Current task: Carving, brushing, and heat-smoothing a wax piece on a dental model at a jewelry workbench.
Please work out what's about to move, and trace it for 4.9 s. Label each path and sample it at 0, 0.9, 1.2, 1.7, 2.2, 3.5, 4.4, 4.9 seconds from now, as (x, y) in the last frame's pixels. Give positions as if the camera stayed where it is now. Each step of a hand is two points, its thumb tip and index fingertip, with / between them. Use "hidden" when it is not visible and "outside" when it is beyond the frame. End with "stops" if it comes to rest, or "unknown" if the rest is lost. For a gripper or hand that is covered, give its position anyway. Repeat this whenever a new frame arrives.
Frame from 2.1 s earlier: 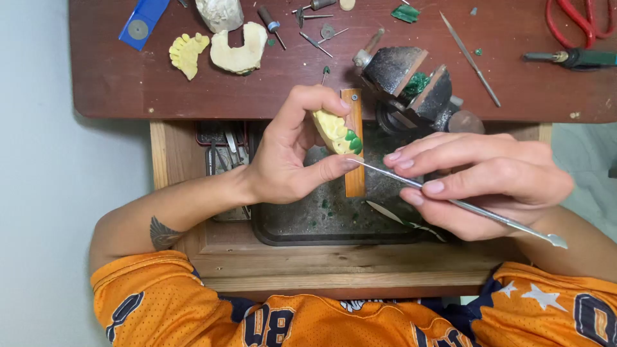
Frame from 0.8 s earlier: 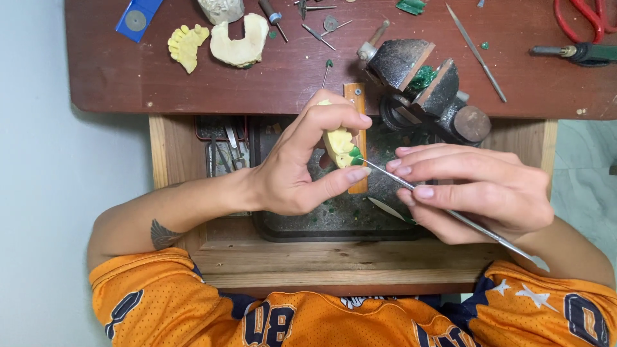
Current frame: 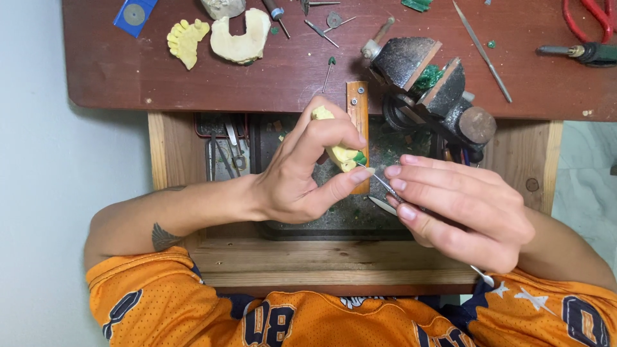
yellow plaster dental arch model: (339, 154) (346, 161) (351, 178) (353, 182) (355, 185) (354, 159) (360, 173) (359, 172)
green wax teeth piece: (360, 158) (359, 169) (364, 187) (368, 192) (369, 195) (372, 173) hidden hidden
double-ended steel wax carver: (424, 220) (471, 194) (492, 195) (502, 186) (505, 181) (450, 176) (422, 187) (419, 190)
left hand: (362, 172)/(361, 141) (365, 187)/(372, 149) (364, 205)/(375, 173) (365, 208)/(376, 181) (363, 208)/(378, 184) (375, 184)/(368, 127) (363, 182)/(377, 144) (361, 182)/(376, 144)
right hand: (399, 212)/(403, 208) (417, 194)/(436, 191) (427, 199)/(440, 198) (421, 197)/(442, 199) (429, 192)/(444, 197) (375, 186)/(435, 185) (370, 179)/(389, 184) (369, 176)/(398, 192)

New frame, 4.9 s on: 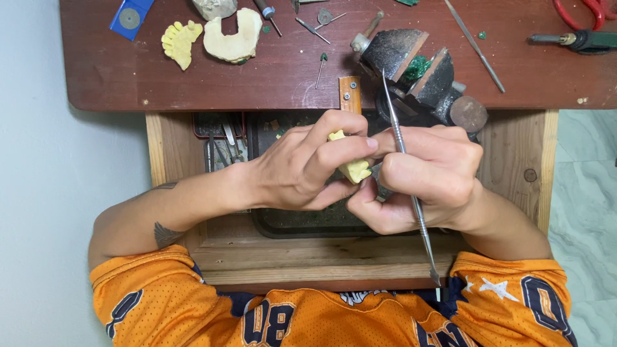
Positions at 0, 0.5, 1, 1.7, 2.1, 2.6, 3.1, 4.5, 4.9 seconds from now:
yellow plaster dental arch model: (353, 168) (353, 168) (346, 158) (324, 131) (324, 135) (319, 138) (323, 135) (314, 132) (312, 130)
green wax teeth piece: hidden hidden (361, 168) (343, 145) (343, 149) (339, 149) (345, 145) (339, 138) (337, 134)
double-ended steel wax carver: (412, 183) (411, 184) (412, 168) (449, 182) (451, 203) (434, 207) (444, 205) (424, 220) (411, 217)
left hand: (356, 178)/(367, 138) (357, 179)/(368, 138) (358, 179)/(360, 128) (346, 162)/(336, 105) (348, 163)/(338, 112) (343, 160)/(328, 119) (353, 160)/(334, 106) (353, 156)/(324, 102) (352, 156)/(320, 98)
right hand: (362, 171)/(390, 186) (360, 171)/(390, 188) (356, 181)/(403, 182) (391, 180)/(406, 165) (382, 184)/(399, 185) (369, 187)/(392, 192) (376, 183)/(394, 186) (361, 179)/(377, 184) (354, 178)/(366, 180)

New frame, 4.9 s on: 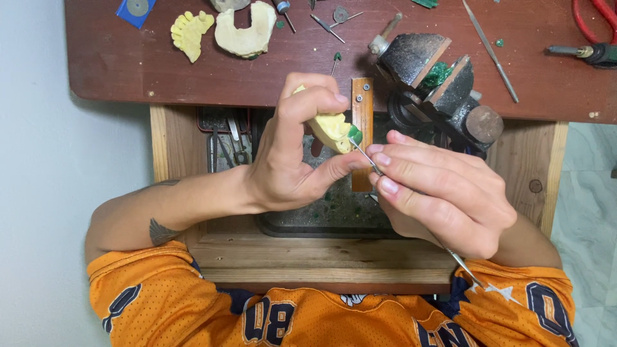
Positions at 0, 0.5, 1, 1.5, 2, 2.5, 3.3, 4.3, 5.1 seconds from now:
yellow plaster dental arch model: (330, 129) (332, 125) (329, 131) (348, 145) (352, 168) (354, 177) (353, 174) (354, 137) (370, 139)
green wax teeth piece: (355, 135) (358, 127) (355, 125) (371, 156) (369, 178) (370, 183) (370, 182) (374, 147) (393, 136)
double-ended steel wax carver: (427, 224) (404, 214) (392, 214) (466, 180) (433, 176) (430, 179) (429, 179) (464, 175) (486, 160)
left hand: (368, 157)/(341, 97) (360, 150)/(334, 97) (355, 151)/(318, 112) (366, 177)/(363, 118) (359, 181)/(369, 147) (355, 183)/(369, 161) (354, 180)/(369, 159) (361, 173)/(372, 99) (376, 168)/(379, 101)
right hand: (368, 180)/(382, 183) (359, 170)/(375, 181) (352, 172)/(368, 179) (385, 182)/(446, 166) (359, 194)/(418, 166) (356, 200)/(418, 173) (359, 198)/(419, 168) (379, 169)/(458, 161) (394, 164)/(476, 142)

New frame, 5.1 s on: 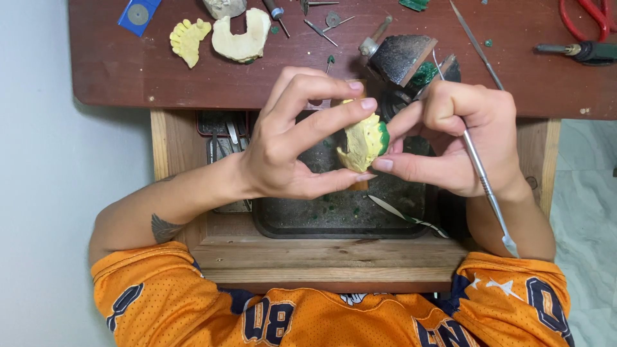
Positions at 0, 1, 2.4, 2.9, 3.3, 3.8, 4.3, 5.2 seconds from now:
yellow plaster dental arch model: (361, 141) (363, 144) (302, 59) (321, 64) stops
green wax teeth piece: (384, 138) (385, 140) (422, 168) (402, 155) (414, 155) (488, 148) (382, 176) (396, 174)
double-ended steel wax carver: (474, 159) (470, 159) (532, 164) (514, 158) (526, 161) (616, 189) (583, 204) (545, 221)
left hand: (369, 169)/(368, 104) (364, 168)/(373, 112) (313, 78)/(299, 54) (357, 119)/(358, 67) (407, 167)/(416, 146) (490, 149)/(491, 162) (395, 172)/(394, 163) (384, 183)/(380, 180)
right hand: (387, 165)/(464, 142) (387, 169)/(456, 142) (432, 197)/(516, 152) (417, 183)/(486, 144) (429, 170)/(498, 142) (490, 170)/(607, 176) (582, 179)/(549, 164) (510, 230)/(506, 201)

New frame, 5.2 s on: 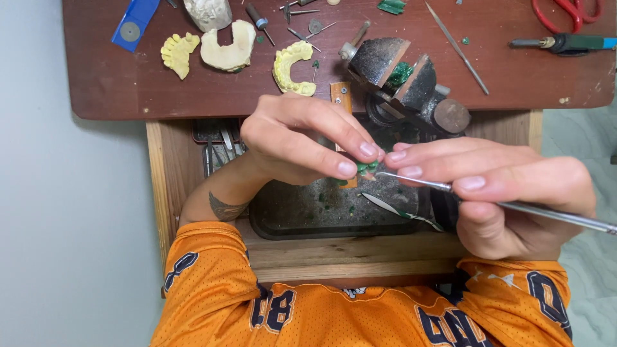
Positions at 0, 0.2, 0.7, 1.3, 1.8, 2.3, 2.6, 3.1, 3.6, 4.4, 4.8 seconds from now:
green wax teeth piece: (365, 168) (365, 173) (362, 180) (354, 185) (355, 189) (354, 188) (353, 188) (355, 195) (352, 197) (353, 200) (351, 193)
double-ended steel wax carver: (501, 202) (496, 221) (486, 244) (463, 259) (473, 252) (456, 260) (447, 261) (469, 260) (458, 263) (474, 260) (449, 258)
left hand: (356, 177)/(350, 174) (351, 178)/(348, 178) (344, 187)/(344, 186) (341, 187)/(344, 182) (344, 193)/(345, 189) (345, 186)/(346, 187) (344, 187)/(344, 186) (346, 195)/(346, 194) (342, 196)/(344, 195) (343, 199)/(347, 199) (347, 190)/(346, 188)
right hand: (471, 213)/(466, 186) (442, 218)/(448, 197) (424, 227)/(448, 219) (403, 230)/(435, 233) (424, 235)/(443, 231) (406, 230)/(425, 234) (402, 239)/(416, 236) (410, 236)/(437, 232) (403, 238)/(428, 241) (411, 239)/(433, 233) (404, 239)/(415, 234)

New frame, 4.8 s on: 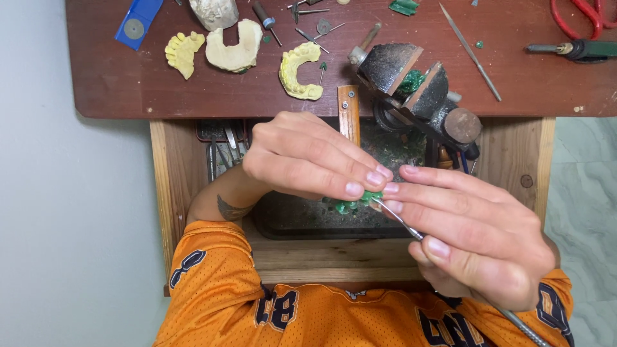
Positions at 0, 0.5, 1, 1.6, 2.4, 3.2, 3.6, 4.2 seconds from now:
double-ended steel wax carver: (464, 275) (491, 275) (460, 277) (470, 275) (479, 274) (479, 277) (455, 276) (462, 276)
right hand: (415, 251)/(427, 246) (429, 253)/(452, 248) (405, 247)/(426, 244) (411, 245)/(434, 246) (416, 248)/(440, 245) (415, 253)/(439, 248) (397, 254)/(423, 253) (402, 248)/(427, 252)

